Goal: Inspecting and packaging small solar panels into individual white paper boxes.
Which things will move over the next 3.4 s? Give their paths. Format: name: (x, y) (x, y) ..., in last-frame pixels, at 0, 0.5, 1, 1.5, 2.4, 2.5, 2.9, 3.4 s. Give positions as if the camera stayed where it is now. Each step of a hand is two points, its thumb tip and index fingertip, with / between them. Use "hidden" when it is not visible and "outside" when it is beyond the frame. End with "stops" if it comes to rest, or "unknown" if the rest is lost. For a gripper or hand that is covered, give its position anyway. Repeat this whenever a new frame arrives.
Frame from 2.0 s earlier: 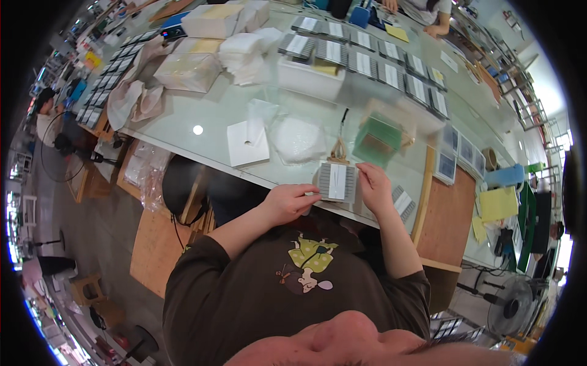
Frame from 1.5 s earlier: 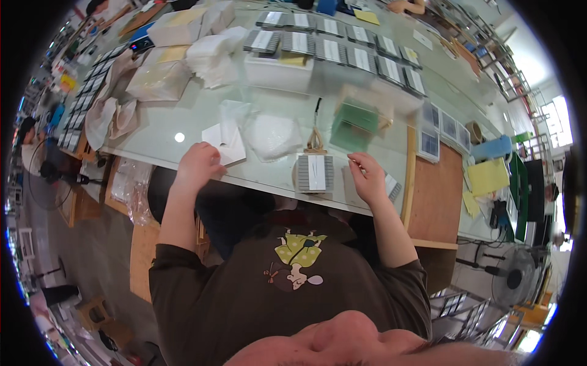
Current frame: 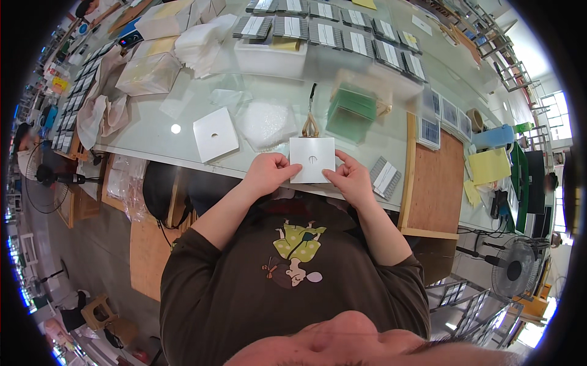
left hand: (298, 169)/(287, 175) (300, 170)/(287, 169) (296, 173)/(296, 167) (300, 151)/(286, 136) (289, 184)/(291, 183) stops
right hand: (325, 173)/(333, 153) (328, 174)/(338, 151) (341, 174)/(330, 167) (330, 171)/(342, 153) (330, 171)/(336, 156) stops

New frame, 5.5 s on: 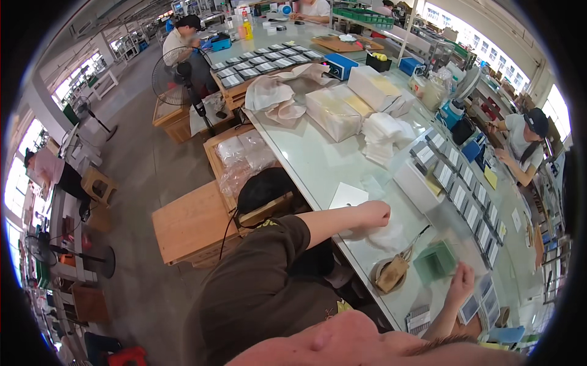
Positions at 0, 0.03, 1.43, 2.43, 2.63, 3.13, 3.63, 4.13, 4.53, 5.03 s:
translucent film sheet: (389, 234) (388, 235) (390, 276) stops
square glass plate: (445, 264) (445, 264) (391, 277) (391, 274) (391, 274) hidden hidden hidden hidden hidden
left hand: (381, 223)/(381, 222) (382, 222)/(382, 220) (389, 265)/(379, 260) (376, 270)/(375, 259) (364, 281)/(370, 274) (374, 283)/(376, 280) stops
right hand: (456, 269)/(459, 264) (461, 269)/(462, 263) (393, 284)/(409, 279) (416, 305)/(433, 300) (417, 318)/(431, 314) (423, 317)/(437, 315) (431, 316)/(440, 311) (441, 314)/(443, 315) (445, 310)/(445, 313) (443, 304)/(442, 309)

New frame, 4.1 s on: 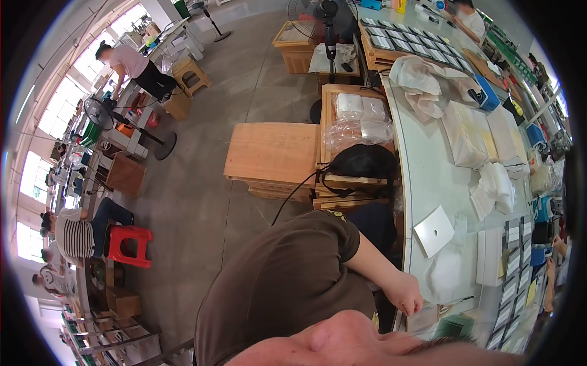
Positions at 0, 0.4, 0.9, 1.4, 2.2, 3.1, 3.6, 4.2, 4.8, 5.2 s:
white square sheet with hole: (434, 231) (434, 231) (434, 231) (434, 231) (434, 231) (434, 231) (434, 231) (434, 231) (432, 228) (448, 299)
right hand: outside outside outside outside (432, 331)/(435, 327) (430, 315)/(433, 312) (429, 333)/(434, 329) (428, 332)/(434, 327) (421, 343)/(426, 341) (421, 336)/(425, 330)

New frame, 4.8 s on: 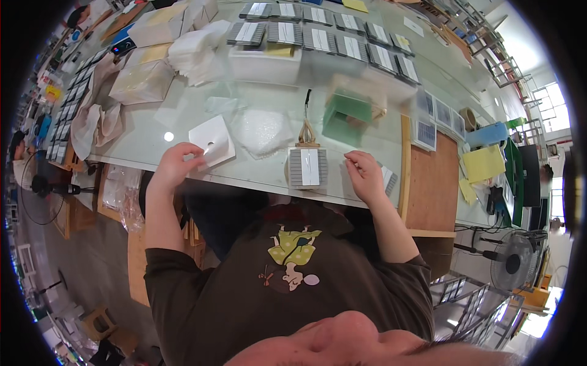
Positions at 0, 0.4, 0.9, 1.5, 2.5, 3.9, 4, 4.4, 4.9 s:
small solar cell panel: (308, 167) (308, 167) hidden hidden (307, 168) (370, 169) (402, 157) (426, 134) (427, 130)
white square sheet with hole: (213, 143) (281, 143) (310, 164) (310, 168) hidden hidden hidden hidden hidden
left hand: (203, 164)/(200, 153) (268, 174)/(274, 165) (296, 170)/(285, 178) (297, 176)/(285, 178) (285, 152)/(276, 149) (271, 144)/(266, 142) (264, 134)/(262, 132) stops
right hand: (350, 164)/(348, 156) (331, 173)/(326, 165) (324, 177)/(330, 160) (325, 184)/(334, 164) (328, 181)/(337, 163) (385, 173)/(384, 171) (417, 165)/(415, 163) (434, 137)/(437, 140) (411, 128)/(443, 128)

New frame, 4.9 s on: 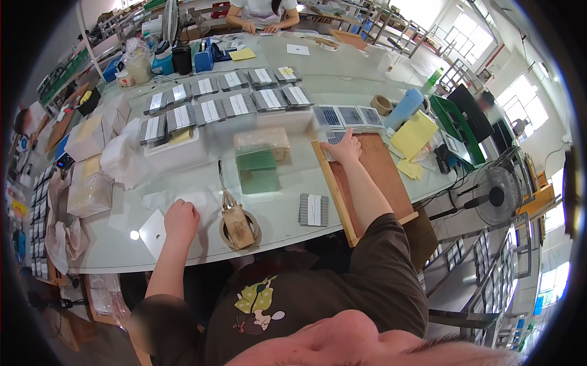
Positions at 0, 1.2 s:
translucent film sheet: (195, 206) (183, 211)
left hand: (192, 212)/(191, 213) (157, 204)/(163, 200)
right hand: (322, 146)/(353, 128) (268, 162)/(268, 156)

